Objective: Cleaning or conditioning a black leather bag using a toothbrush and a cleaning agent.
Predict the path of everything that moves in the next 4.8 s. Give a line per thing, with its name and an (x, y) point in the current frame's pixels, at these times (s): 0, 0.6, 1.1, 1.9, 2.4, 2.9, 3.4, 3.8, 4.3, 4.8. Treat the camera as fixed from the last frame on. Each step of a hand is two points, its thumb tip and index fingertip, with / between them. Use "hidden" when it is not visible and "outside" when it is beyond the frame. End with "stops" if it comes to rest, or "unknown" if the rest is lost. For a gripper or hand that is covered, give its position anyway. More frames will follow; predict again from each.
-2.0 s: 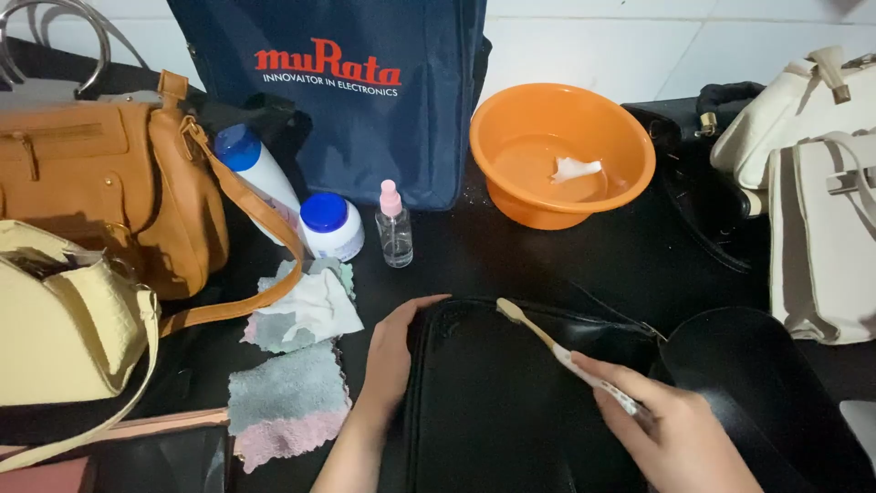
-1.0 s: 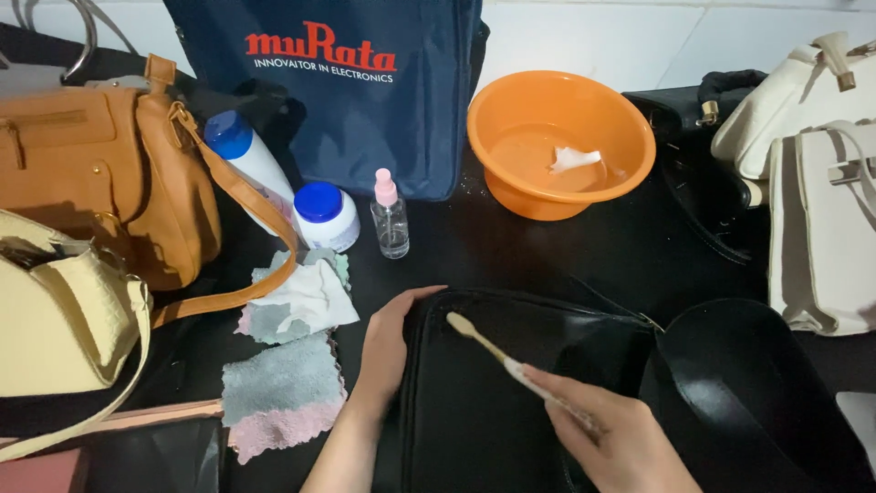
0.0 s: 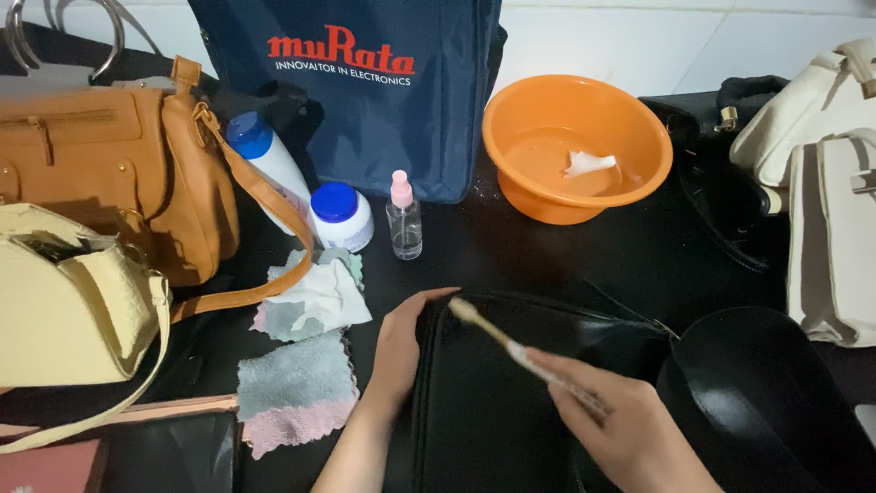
white and tan toothbrush: (524, 357) (517, 372) (541, 378) (551, 374) (558, 369) (560, 357) (521, 369) (520, 360) (523, 370) (516, 378)
right hand: (553, 393)/(527, 353) (551, 411)/(522, 369) (571, 419)/(543, 368) (580, 412)/(555, 373) (587, 409)/(562, 369) (584, 401)/(562, 356) (552, 407)/(525, 366) (552, 400)/(525, 354) (554, 408)/(526, 371) (551, 415)/(520, 376)

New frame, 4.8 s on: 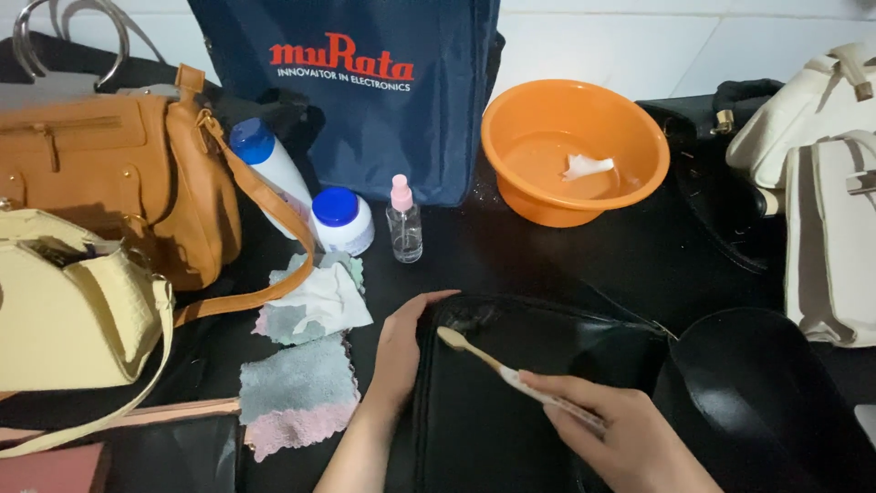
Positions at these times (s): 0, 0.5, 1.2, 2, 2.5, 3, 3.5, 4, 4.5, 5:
white and tan toothbrush: (516, 379) (536, 352) (547, 349) (514, 367) (549, 366) (573, 360) (569, 354) (520, 350) (505, 373) (503, 377)
right hand: (551, 416)/(520, 377) (564, 396)/(542, 345) (571, 397)/(552, 339) (544, 414)/(518, 356) (579, 417)/(558, 356) (600, 407)/(579, 360) (597, 399)/(574, 357) (548, 389)/(518, 349) (543, 414)/(508, 369) (544, 418)/(505, 379)

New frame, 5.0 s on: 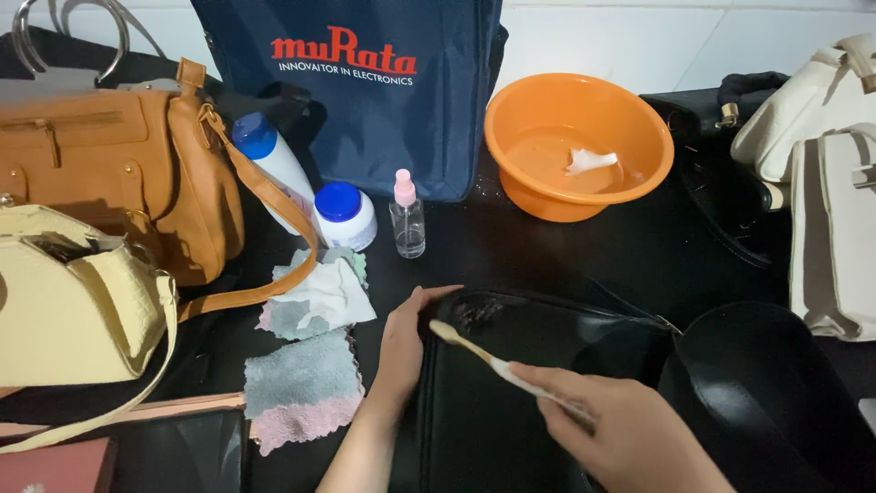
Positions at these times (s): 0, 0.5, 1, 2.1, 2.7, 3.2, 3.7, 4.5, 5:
white and tan toothbrush: (508, 371) (526, 369) (578, 365) (608, 356) (616, 359) (600, 376) (629, 380) (579, 375) (626, 373)
left hand: (412, 288)/(466, 291) (415, 286)/(465, 287) (417, 287)/(466, 288) (419, 288)/(465, 288) (418, 289)/(466, 289) (420, 286)/(466, 287) (419, 289)/(467, 289) (418, 288)/(466, 288) (427, 301)/(464, 289)
right hand: (550, 412)/(510, 373) (556, 413)/(532, 371) (608, 410)/(584, 372) (637, 402)/(616, 361) (651, 410)/(625, 361) (627, 427)/(611, 375) (655, 432)/(645, 382) (607, 426)/(588, 372) (653, 423)/(638, 377)

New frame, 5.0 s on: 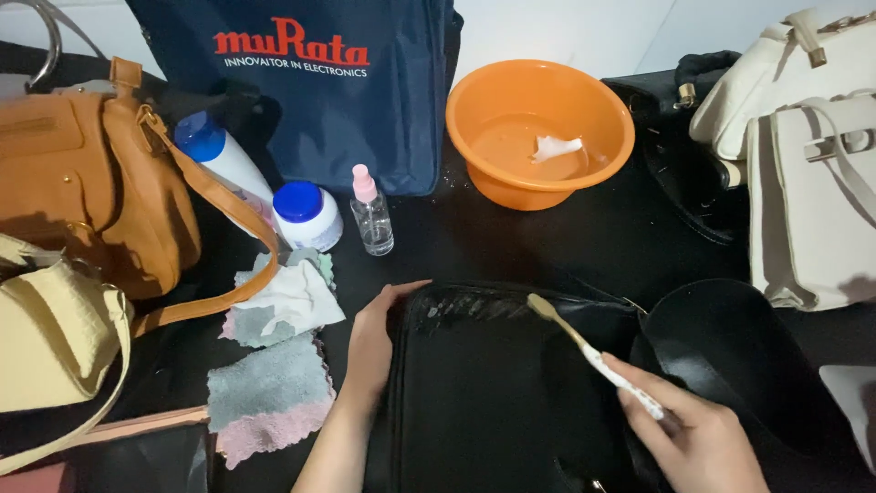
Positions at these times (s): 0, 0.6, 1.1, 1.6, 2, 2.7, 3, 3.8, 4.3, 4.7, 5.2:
white and tan toothbrush: (597, 357) (645, 351) (605, 359) (617, 371) (632, 372) (635, 377) (644, 372) (623, 377) (634, 371) stops
right hand: (624, 405)/(608, 361) (687, 400)/(662, 358) (636, 417)/(620, 365) (647, 422)/(634, 374) (658, 421)/(644, 376) (666, 424)/(653, 380) (667, 423)/(659, 378) (652, 421)/(642, 378) (656, 415)/(649, 371) (664, 413)/(654, 375) (664, 420)/(649, 393)

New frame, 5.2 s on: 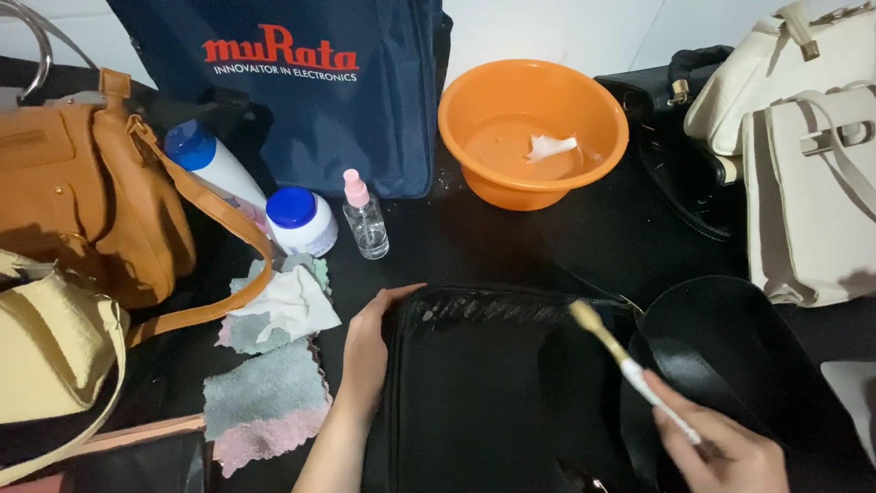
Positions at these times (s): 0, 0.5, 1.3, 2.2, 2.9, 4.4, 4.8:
white and tan toothbrush: (635, 371) (613, 368) (597, 365) (602, 362) (558, 364) (634, 373) (566, 371)
right hand: (663, 421)/(648, 394) (640, 415)/(629, 377) (628, 413)/(613, 372) (631, 410)/(618, 361) (587, 411)/(571, 365) (660, 420)/(650, 376) (595, 418)/(579, 370)

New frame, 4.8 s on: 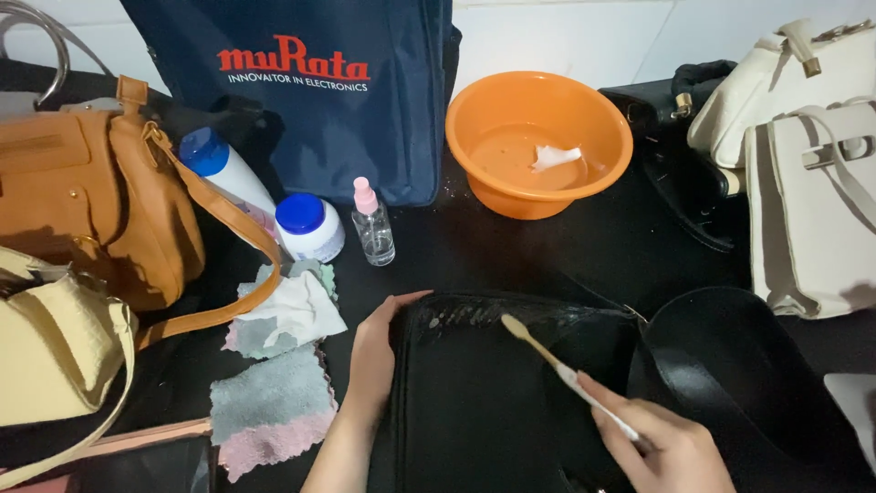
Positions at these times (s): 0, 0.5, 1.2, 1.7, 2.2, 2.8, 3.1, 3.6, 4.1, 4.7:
white and tan toothbrush: (571, 377) (535, 353) (509, 347) (493, 352) (488, 374) (516, 367) (530, 378) (540, 365) (540, 380) (557, 377)
right hand: (599, 424)/(584, 376) (562, 400)/(548, 345) (533, 390)/(517, 339) (523, 388)/(498, 342) (524, 408)/(492, 369) (545, 404)/(524, 363) (560, 417)/(537, 378) (569, 407)/(549, 361) (573, 421)/(547, 378) (590, 424)/(565, 375)

